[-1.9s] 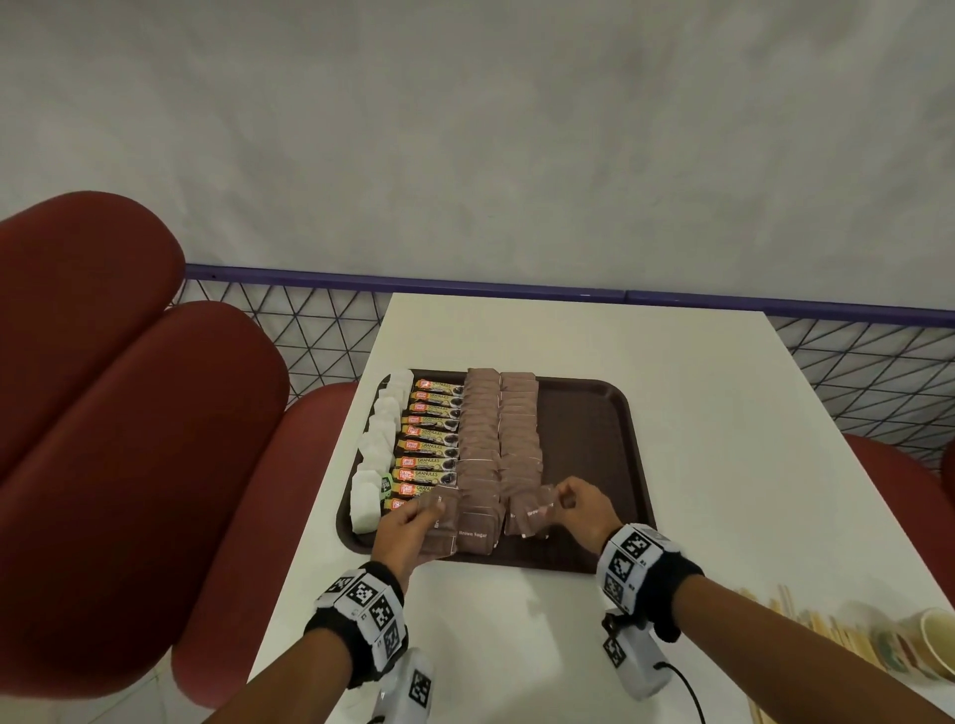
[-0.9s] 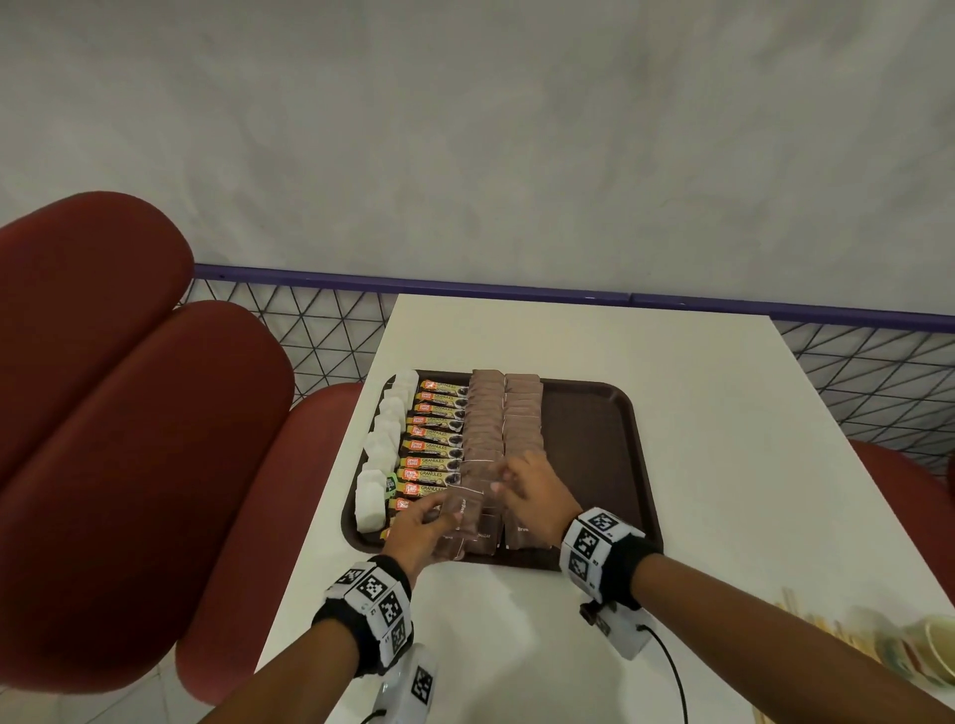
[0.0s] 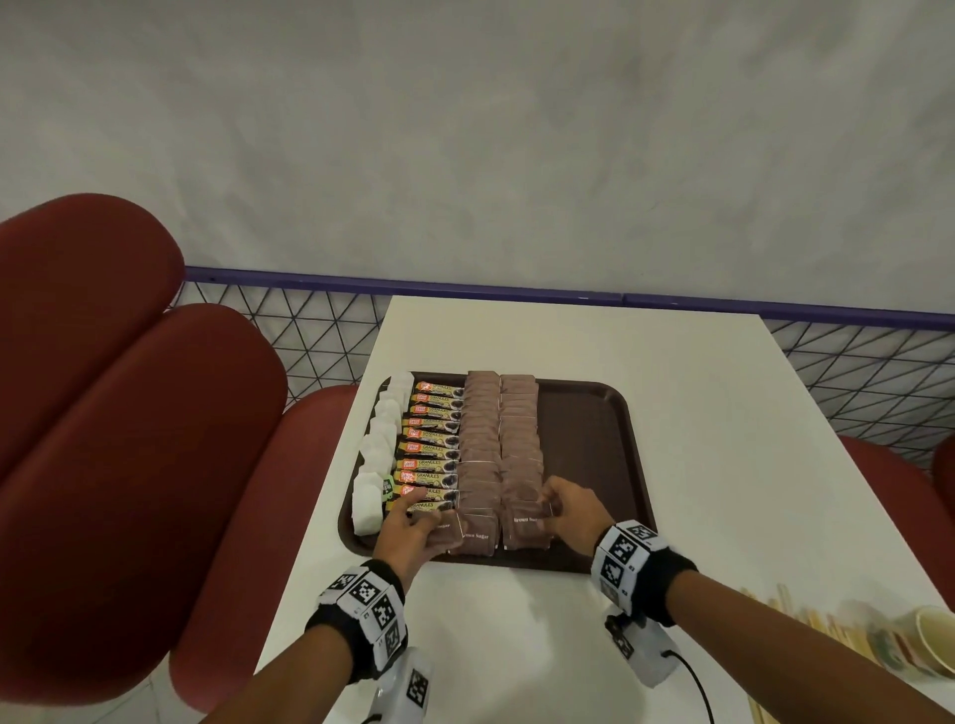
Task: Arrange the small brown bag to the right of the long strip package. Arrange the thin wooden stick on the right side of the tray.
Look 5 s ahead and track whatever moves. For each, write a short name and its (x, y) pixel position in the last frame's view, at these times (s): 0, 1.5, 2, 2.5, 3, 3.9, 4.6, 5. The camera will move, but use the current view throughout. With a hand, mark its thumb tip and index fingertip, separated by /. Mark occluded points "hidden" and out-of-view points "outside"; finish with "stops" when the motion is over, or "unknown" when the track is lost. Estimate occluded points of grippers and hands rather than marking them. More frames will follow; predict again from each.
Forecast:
bundle of thin wooden sticks: (818, 630) (818, 630) (818, 630) (818, 630) (894, 710) (832, 691) (772, 688) (760, 645)
small brown sugar packet: (530, 517) (521, 537) stops
left hand: (438, 515)/(432, 490) (458, 512)/(453, 493) (451, 532)/(447, 513) (498, 555)/(506, 539) (639, 612)/(639, 596) (648, 620)/(638, 599) (657, 613)/(648, 590) (639, 590)/(643, 585)
right hand: (541, 520)/(540, 506) (530, 492)/(533, 486) (533, 525)/(531, 512) (552, 525)/(556, 492) (749, 650)/(815, 643) (746, 688)/(802, 676) (726, 666)/(725, 637) (710, 644)/(723, 628)

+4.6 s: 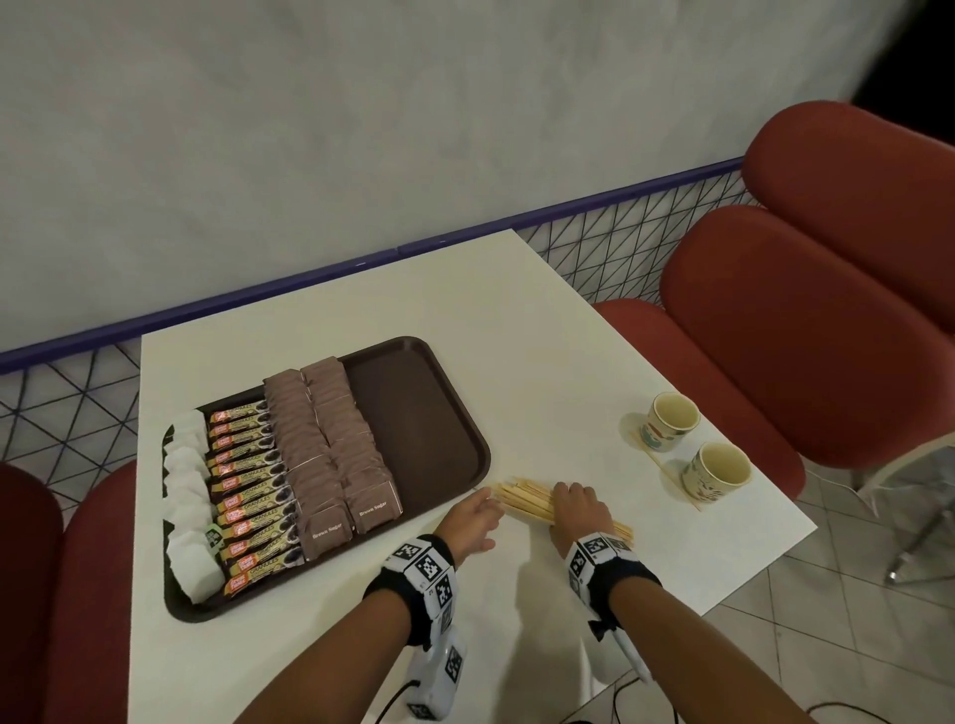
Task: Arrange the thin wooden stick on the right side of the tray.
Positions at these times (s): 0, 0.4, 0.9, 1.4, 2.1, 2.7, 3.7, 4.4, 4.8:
bundle of thin wooden sticks: (555, 508) (535, 483) (432, 401) (346, 401) (306, 384) (279, 409) (275, 392) (282, 373) (321, 372)
left hand: (499, 502)/(492, 488) (478, 493)/(484, 487) (419, 460)/(444, 468) (367, 452)/(402, 442) (309, 421)/(341, 423) (333, 382)/(336, 356) (346, 385)/(304, 352) (334, 357)/(282, 328) (361, 372)/(331, 345)
right hand: (562, 510)/(557, 489) (545, 501)/(552, 484) (432, 417)/(435, 413) (364, 428)/(370, 409) (347, 436)/(347, 423) (339, 466)/(342, 452) (320, 468)/(337, 385) (359, 503)/(361, 447) (357, 487)/(360, 452)

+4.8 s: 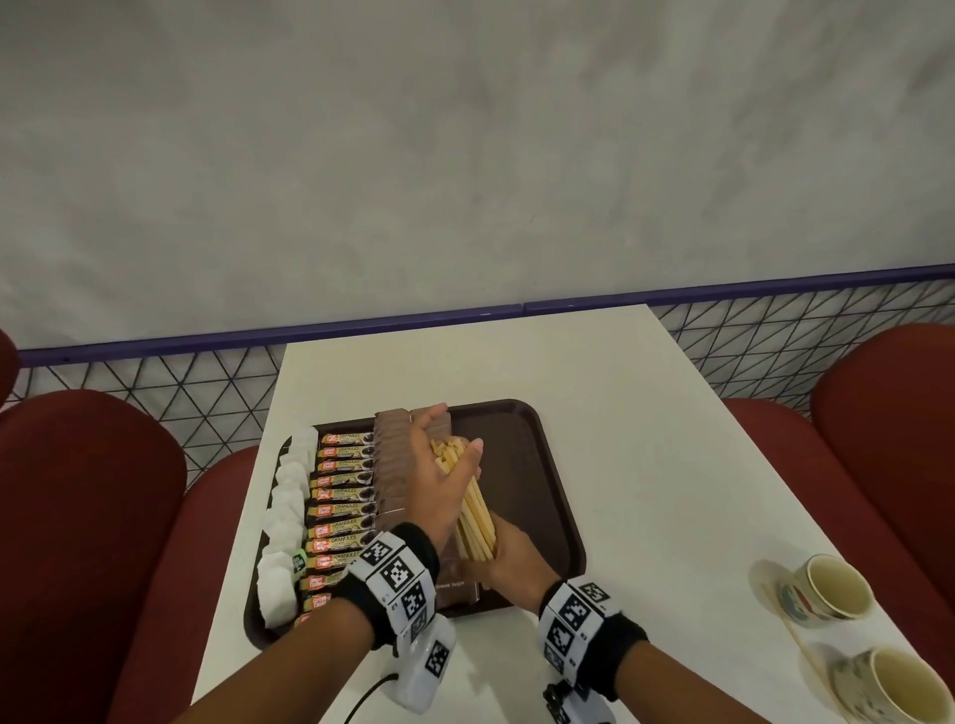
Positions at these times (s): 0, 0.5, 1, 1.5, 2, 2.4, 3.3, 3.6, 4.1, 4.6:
bundle of thin wooden sticks: (469, 503) (501, 484) (516, 494) (531, 500) (532, 500) (517, 502) stops
left hand: (477, 449)/(454, 414) (519, 462)/(484, 450) (524, 484)/(526, 475) (540, 482)/(532, 483) (529, 477)/(516, 488) (504, 480)/(487, 488) (473, 474)/(474, 474) (466, 459)/(483, 459) (468, 456)/(484, 435) (467, 464)/(482, 455)
right hand: (444, 568)/(453, 526) (498, 544)/(505, 545) (505, 549)/(506, 534) (553, 483)/(544, 483) (550, 477)/(534, 486) (533, 481)/(514, 476) (506, 509)/(483, 494) (513, 520)/(484, 496) (522, 570)/(493, 563) (510, 571)/(482, 553)

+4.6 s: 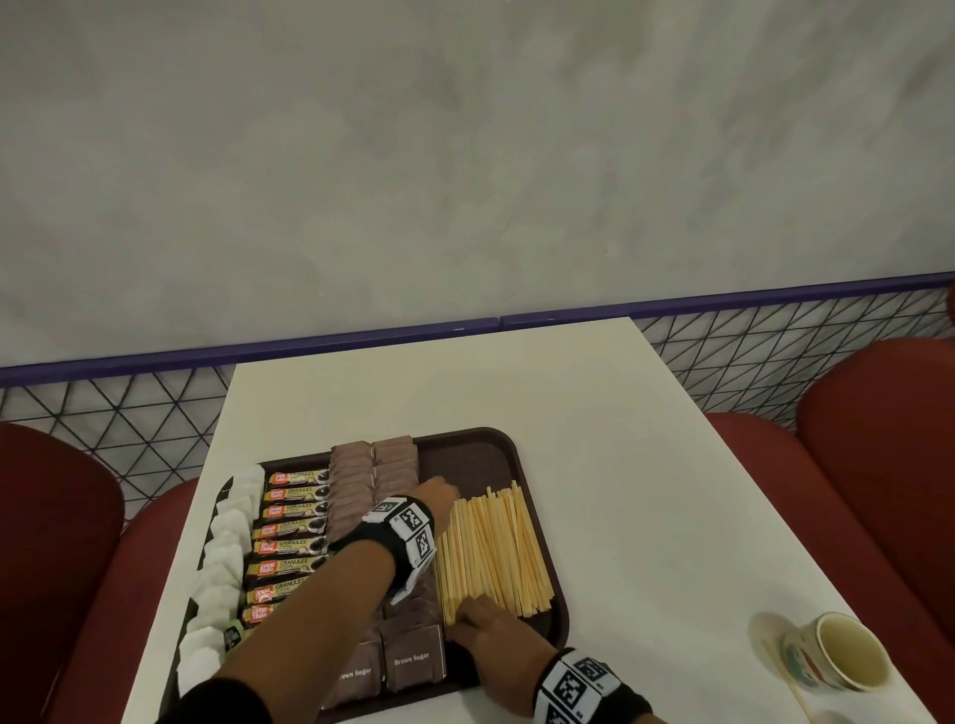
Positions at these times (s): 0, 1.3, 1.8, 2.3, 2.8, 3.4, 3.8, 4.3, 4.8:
bundle of thin wooden sticks: (492, 552) (494, 556) (497, 559) (497, 559) (494, 554) (494, 553) (486, 550) (450, 437) (450, 437)
left hand: (435, 507)/(452, 494) (461, 500)/(483, 479) (485, 504)/(509, 476) (496, 498)/(510, 444) (456, 498)/(480, 486) (443, 500)/(455, 484) (431, 480)/(443, 453) (176, 592)/(180, 565) (172, 697)/(159, 721)
right hand: (482, 641)/(450, 617) (512, 640)/(476, 608) (539, 630)/(511, 604) (538, 632)/(508, 596) (506, 642)/(476, 605) (485, 645)/(453, 610) (487, 616)/(457, 608) (538, 544)/(525, 517) (560, 611)/(556, 592)

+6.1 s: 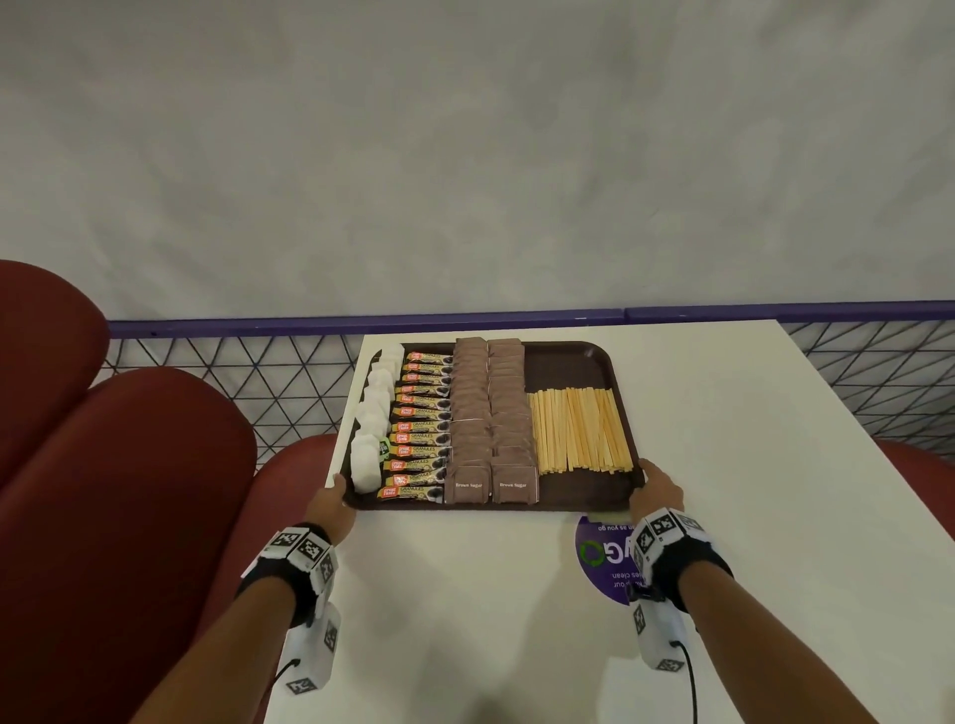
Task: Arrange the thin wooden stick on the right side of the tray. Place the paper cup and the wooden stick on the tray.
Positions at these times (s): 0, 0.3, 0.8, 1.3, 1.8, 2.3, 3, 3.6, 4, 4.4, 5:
single thin wooden stick: hidden hidden hidden outside outside outside outside outside (877, 626) (783, 541) hidden
left hand: (348, 502)/(335, 475) (340, 508)/(340, 480) (496, 487)/(493, 443) outside outside outside outside/(931, 689) outside/(931, 711) (850, 664)/(844, 664) (705, 561)/(717, 564) (567, 433)/(567, 447)
right hand: (647, 493)/(639, 471) (640, 488)/(642, 462) (814, 579)/(824, 512) outside outside outside outside outside outside/(882, 708) (742, 518)/(752, 534) (684, 512)/(686, 520)

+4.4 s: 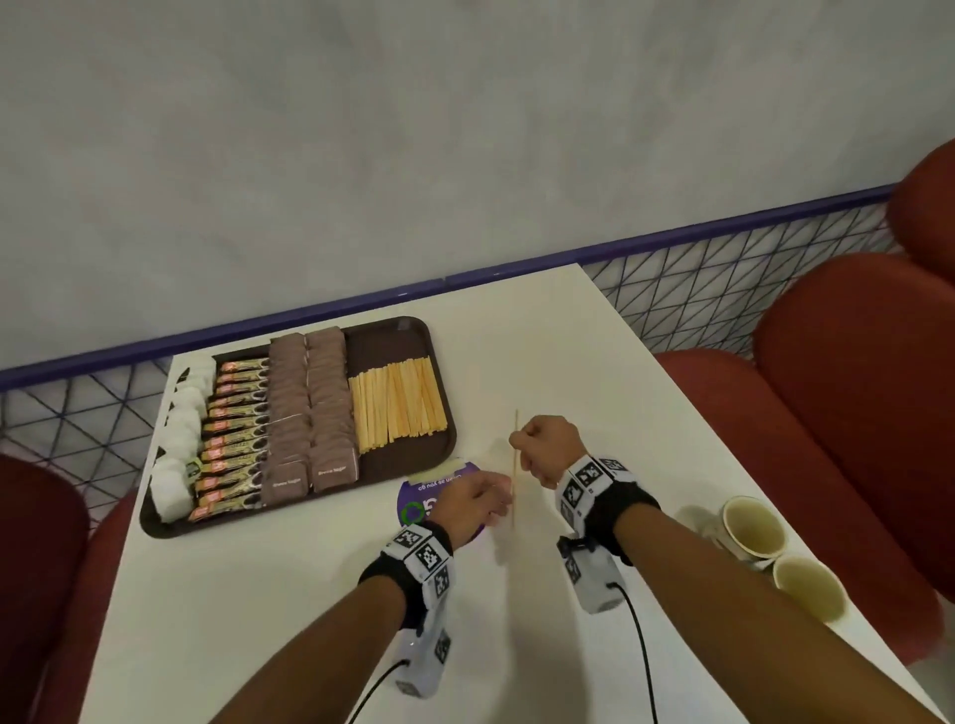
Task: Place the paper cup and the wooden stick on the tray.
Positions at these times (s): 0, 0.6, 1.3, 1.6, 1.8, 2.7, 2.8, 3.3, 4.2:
printed paper cup: (745, 533) (745, 533) (745, 533) (745, 533) (756, 534) (485, 396) (475, 397) stops
printed paper cup: (806, 591) (806, 591) (806, 591) (806, 591) (790, 589) (530, 358) (503, 351) (457, 349) (446, 341)
left hand: (501, 490)/(511, 490) (383, 407)/(383, 420) (502, 419)/(502, 401) (714, 550)/(700, 463) (770, 576)/(747, 481) (506, 411)/(457, 364) (497, 411)/(447, 366) (496, 415)/(438, 358) (491, 415)/(430, 360)
right hand: (516, 445)/(523, 456) (482, 453)/(484, 459) (603, 478)/(616, 441) (733, 602)/(775, 494) (757, 628)/(796, 551) (538, 381)/(530, 338) (511, 371)/(503, 330) (467, 370)/(458, 328) (459, 362)/(452, 310)

